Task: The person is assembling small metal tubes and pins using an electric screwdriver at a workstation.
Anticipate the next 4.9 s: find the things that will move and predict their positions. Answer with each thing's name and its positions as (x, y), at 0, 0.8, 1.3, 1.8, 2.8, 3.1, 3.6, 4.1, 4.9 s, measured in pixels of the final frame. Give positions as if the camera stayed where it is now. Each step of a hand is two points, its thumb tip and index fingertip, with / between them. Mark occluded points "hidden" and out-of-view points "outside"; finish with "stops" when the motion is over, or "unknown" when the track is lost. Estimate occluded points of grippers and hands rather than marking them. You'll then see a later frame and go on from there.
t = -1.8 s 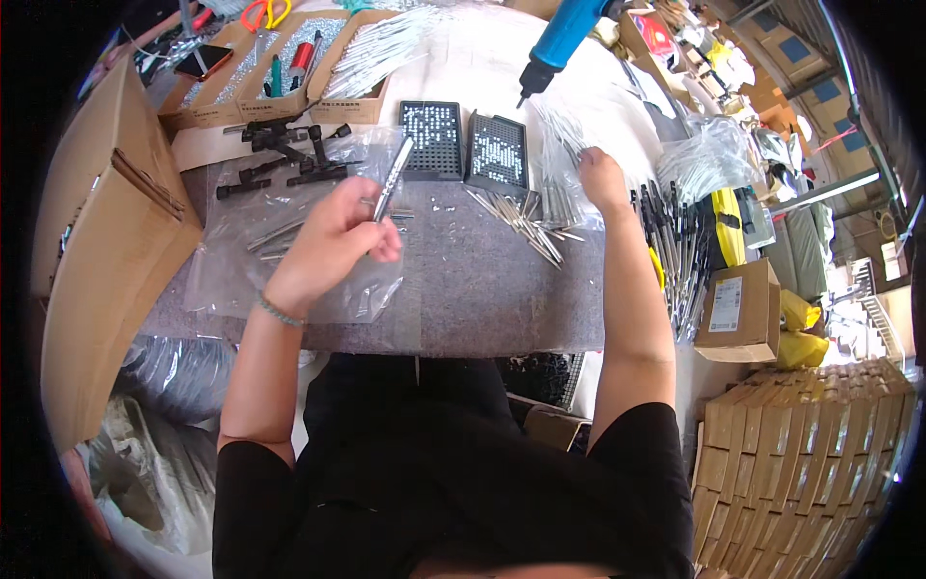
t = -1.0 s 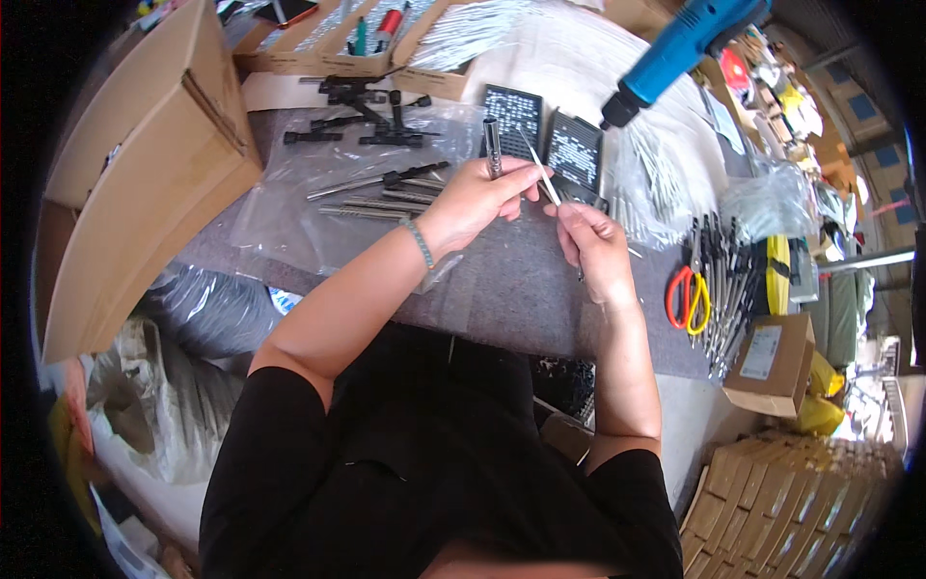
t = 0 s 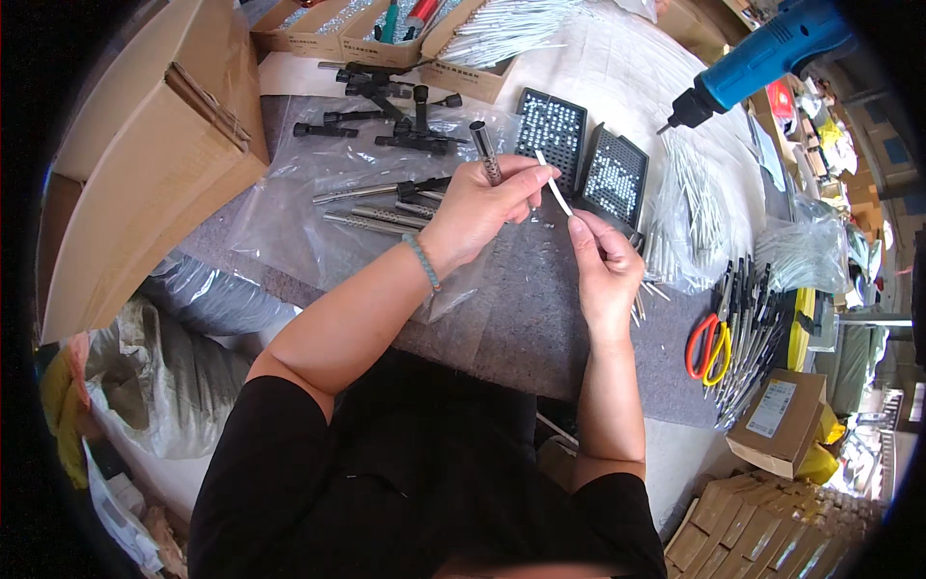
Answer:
perforated steel tube: (491, 164) (470, 139) (520, 170) (523, 182) (550, 194) (558, 204) (539, 183) (535, 184) (573, 202)
thin rod with white sleeve: (557, 193) (537, 208) (571, 226) (567, 236) (512, 151) (516, 157) (470, 140) (468, 142) (516, 151)
left hand: (545, 173)/(554, 178) (470, 126)/(506, 119) (527, 167)/(546, 168) (535, 182)/(547, 187) (503, 141)/(529, 134) (511, 151)/(544, 159) (515, 161)/(540, 167) (520, 167)/(536, 174) (460, 222)/(459, 209)
right hand: (572, 225)/(574, 216) (560, 242)/(563, 233) (552, 238)/(566, 212) (574, 263)/(581, 245) (569, 234)/(575, 229) (569, 234)/(582, 215) (576, 238)/(592, 207) (575, 236)/(591, 216) (612, 250)/(610, 239)

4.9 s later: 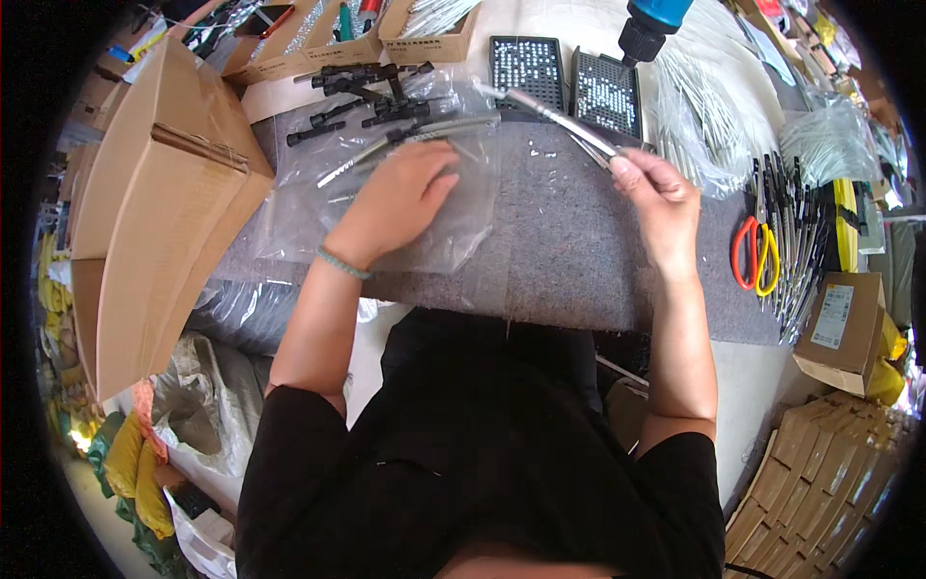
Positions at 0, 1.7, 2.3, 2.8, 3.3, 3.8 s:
perforated steel tube: (564, 126) (554, 190) (557, 194) stops
thin rod with white sleeve: (492, 93) (448, 176) (450, 177) hidden hidden hidden
short metal pin: hidden hidden (601, 147) (596, 204) (578, 200) (574, 199)
left hand: (457, 172)/(454, 162) (552, 197)/(560, 175) (553, 201)/(568, 184) (551, 203)/(561, 192) stops
right hand: (616, 162)/(614, 153) (573, 205)/(573, 189) (605, 156)/(608, 136) (617, 207)/(620, 199) (594, 204)/(597, 195) (574, 210)/(584, 194)

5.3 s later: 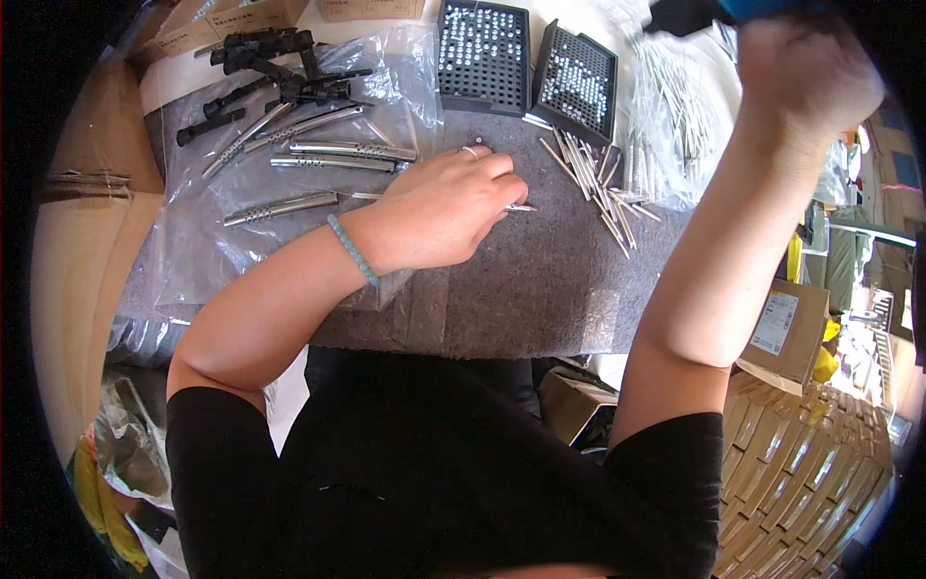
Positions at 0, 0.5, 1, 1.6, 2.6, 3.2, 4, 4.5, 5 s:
short metal pin: (521, 208) (521, 213) (520, 213) (519, 212) (524, 210) (522, 217) (522, 231) (526, 209) (524, 215)
blue electric screwdriver: hidden (687, 21) (673, 26) (664, 24) (702, 110) (694, 111) (707, 139) (701, 145) (680, 148)

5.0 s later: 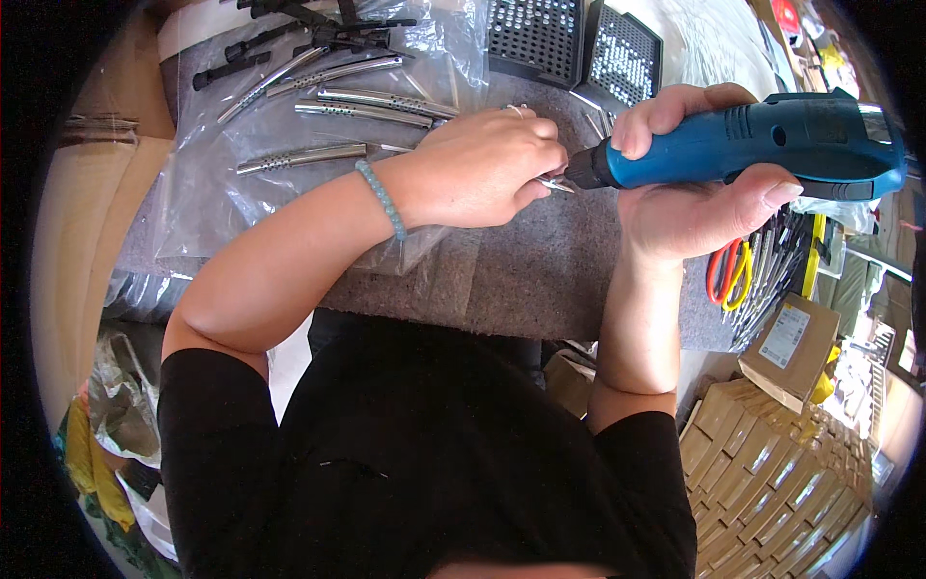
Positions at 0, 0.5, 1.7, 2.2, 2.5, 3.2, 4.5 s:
blue electric screwdriver: (741, 145) (748, 157) (741, 156) (737, 148) (735, 137) outside (792, 58)
left hand: (538, 193)/(539, 169) (540, 192)/(539, 169) (535, 194)/(542, 170) (535, 190)/(541, 172) (537, 182)/(543, 168) (530, 196)/(541, 180) (571, 172)/(551, 144)
right hand: (802, 204)/(695, 67) (805, 257)/(719, 86) (794, 225)/(700, 70) (776, 214)/(682, 70) (769, 211)/(665, 74) unknown

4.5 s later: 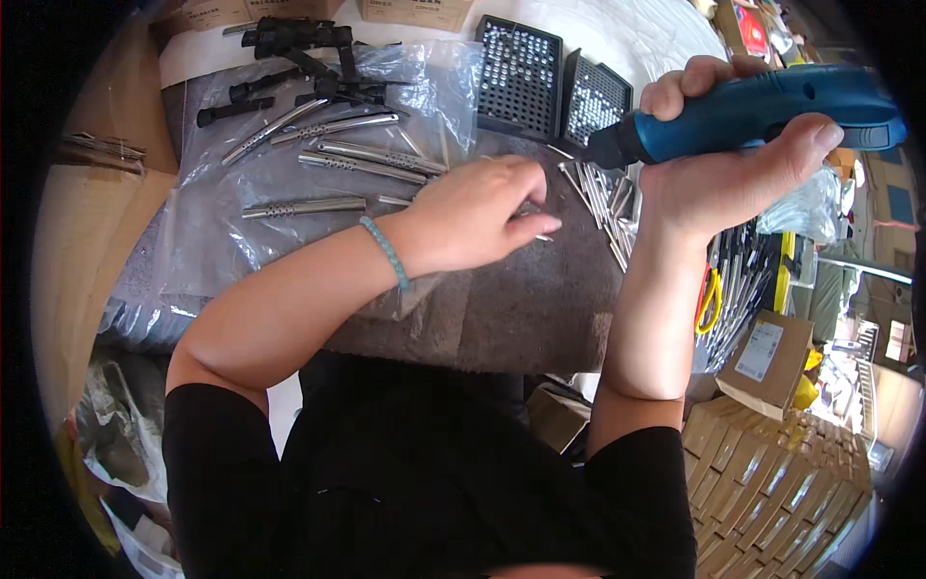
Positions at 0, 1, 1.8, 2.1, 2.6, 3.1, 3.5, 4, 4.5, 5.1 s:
perforated steel tube: hidden hidden (527, 213) (528, 212) (529, 213) (510, 209) (491, 205) (464, 200) (506, 235) (500, 340)
short metal pin: (544, 237) (544, 237) (543, 219) (543, 217) (542, 219) (542, 219) (545, 226) hidden hidden hidden
blue electric screwdriver: (750, 113) (720, 161) (701, 191) (694, 191) (693, 185) (707, 183) (782, 130) (809, 169) stops
black plastic housing: (234, 109) (234, 109) (234, 109) (234, 109) (234, 109) (234, 109) (234, 109) (246, 102) (245, 189) (351, 283)
left hand: (550, 224)/(532, 198) (540, 213)/(529, 196) (516, 225)/(517, 209) (514, 223)/(515, 207) (518, 223)/(516, 208) (520, 219)/(509, 211) (531, 224)/(514, 214) (217, 115)/(218, 109) (271, 207)/(307, 172) (357, 288)/(406, 256)
right hand: (836, 168)/(734, 62) (792, 198)/(680, 89) (760, 228)/(670, 123) (736, 222)/(663, 119) (742, 266)/(659, 128) (740, 255)/(655, 120) (813, 116)/(754, 57) (493, 149)/(511, 110) (505, 241)/(508, 205) (491, 347)/(495, 326)

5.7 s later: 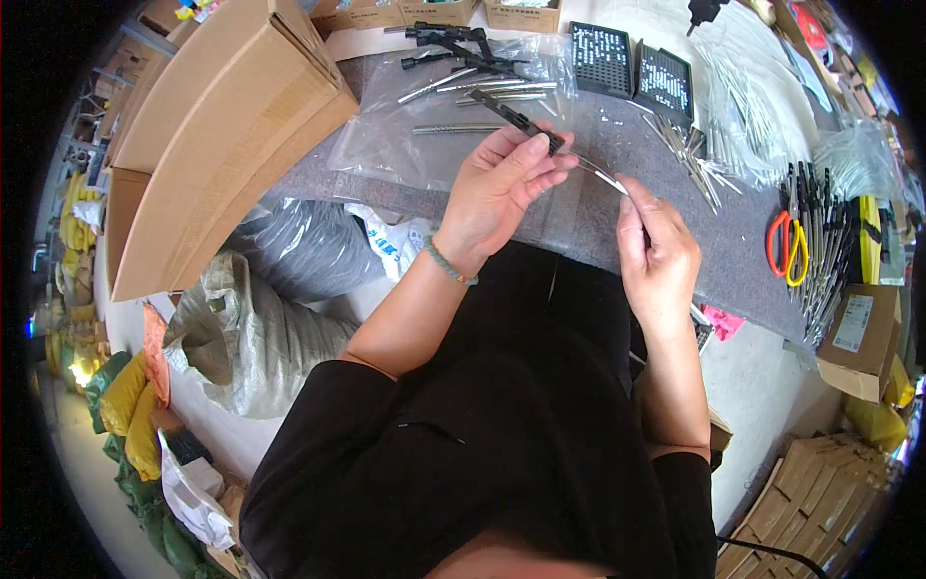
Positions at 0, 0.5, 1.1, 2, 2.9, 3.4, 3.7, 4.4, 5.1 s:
perforated steel tube: (629, 200) (623, 203) (626, 199) (629, 177) (618, 183) (610, 185) (605, 182) (594, 172) (598, 175)
black plastic housing: (518, 122) (530, 128) (530, 132) (544, 124) (564, 123) (571, 120) (566, 125) (563, 124) (575, 130)
left hand: (530, 141)/(547, 129) (542, 151)/(561, 136) (542, 146)/(557, 125) (561, 142)/(575, 125) (576, 151)/(591, 140) (570, 143)/(598, 147) (565, 139)/(593, 146) (567, 143)/(593, 152) (583, 157)/(605, 159)
right hand: (620, 208)/(621, 182) (611, 200)/(612, 184) (612, 198)/(616, 185) (613, 167)/(613, 154) (610, 185)/(613, 170) (601, 181)/(598, 176) (600, 179)/(599, 175) (591, 173)/(588, 170) (594, 179)/(584, 184)

